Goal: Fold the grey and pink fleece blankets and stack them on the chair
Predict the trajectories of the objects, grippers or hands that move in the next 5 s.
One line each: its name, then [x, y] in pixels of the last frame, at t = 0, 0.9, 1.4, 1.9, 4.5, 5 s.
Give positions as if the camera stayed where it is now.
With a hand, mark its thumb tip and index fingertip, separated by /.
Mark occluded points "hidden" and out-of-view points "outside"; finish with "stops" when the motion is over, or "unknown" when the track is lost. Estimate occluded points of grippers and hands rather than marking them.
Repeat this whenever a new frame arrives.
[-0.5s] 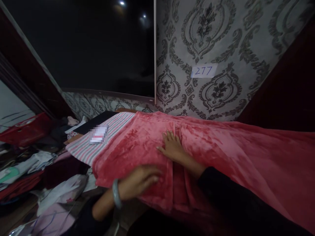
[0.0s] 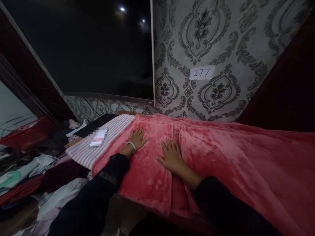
small folded pink fleece blanket: [213, 163] [213, 163] [213, 163] [213, 163] [201, 159] [210, 163]
left hand: [147, 138]/[144, 131] [148, 129]/[145, 124] [146, 128]/[141, 124] [128, 149]/[122, 144] [224, 127]/[220, 126] unknown
right hand: [155, 157]/[162, 142] [156, 130]/[161, 122] [161, 134]/[167, 128] [155, 173]/[157, 153] [293, 217]/[287, 189] [287, 219]/[282, 199]

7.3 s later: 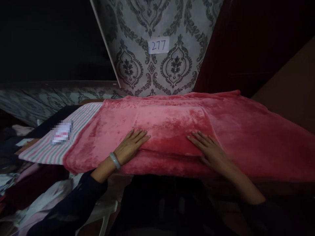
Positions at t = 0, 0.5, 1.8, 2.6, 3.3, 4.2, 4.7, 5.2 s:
left hand: [135, 146]/[149, 137] [145, 118]/[149, 105] [166, 112]/[162, 109] [151, 111]/[149, 108] [169, 142]/[169, 128] [149, 140]/[146, 129] [139, 137]/[135, 128] unknown
right hand: [202, 153]/[188, 137] [199, 118]/[195, 108] [178, 112]/[179, 111] [189, 115]/[191, 111] [174, 141]/[173, 128] [196, 145]/[195, 134] [202, 145]/[204, 134] [212, 130]/[208, 126]

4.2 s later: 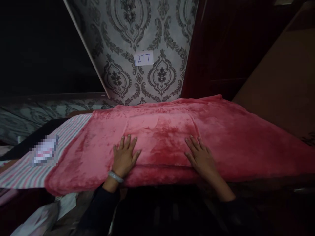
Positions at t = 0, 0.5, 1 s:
left hand: [140, 150]/[137, 138] [130, 148]/[125, 138] unknown
right hand: [185, 150]/[184, 139] [191, 150]/[193, 138] [199, 134]/[196, 130]

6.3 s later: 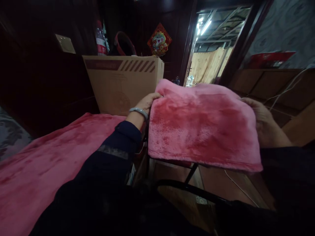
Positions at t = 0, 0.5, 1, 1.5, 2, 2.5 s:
small folded pink fleece blanket: [203, 125] [197, 132] [194, 133] stops
left hand: [164, 100]/[164, 99] [167, 108]/[166, 105] [166, 105]/[161, 101] [191, 130]/[186, 109] [190, 130]/[184, 110] [191, 126]/[185, 107]

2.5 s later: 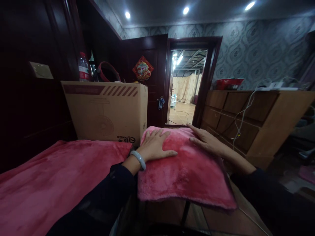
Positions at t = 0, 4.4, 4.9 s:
right hand: [188, 138]/[184, 124] outside outside

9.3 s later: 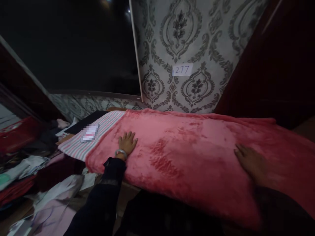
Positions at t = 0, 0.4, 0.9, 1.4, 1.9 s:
left hand: [136, 139]/[135, 133] [148, 143]/[146, 136] [138, 150]/[137, 140] [123, 142]/[118, 136] [124, 138]/[123, 133]
right hand: [238, 148]/[237, 146] [196, 152]/[194, 144] [194, 157]/[191, 148] stops

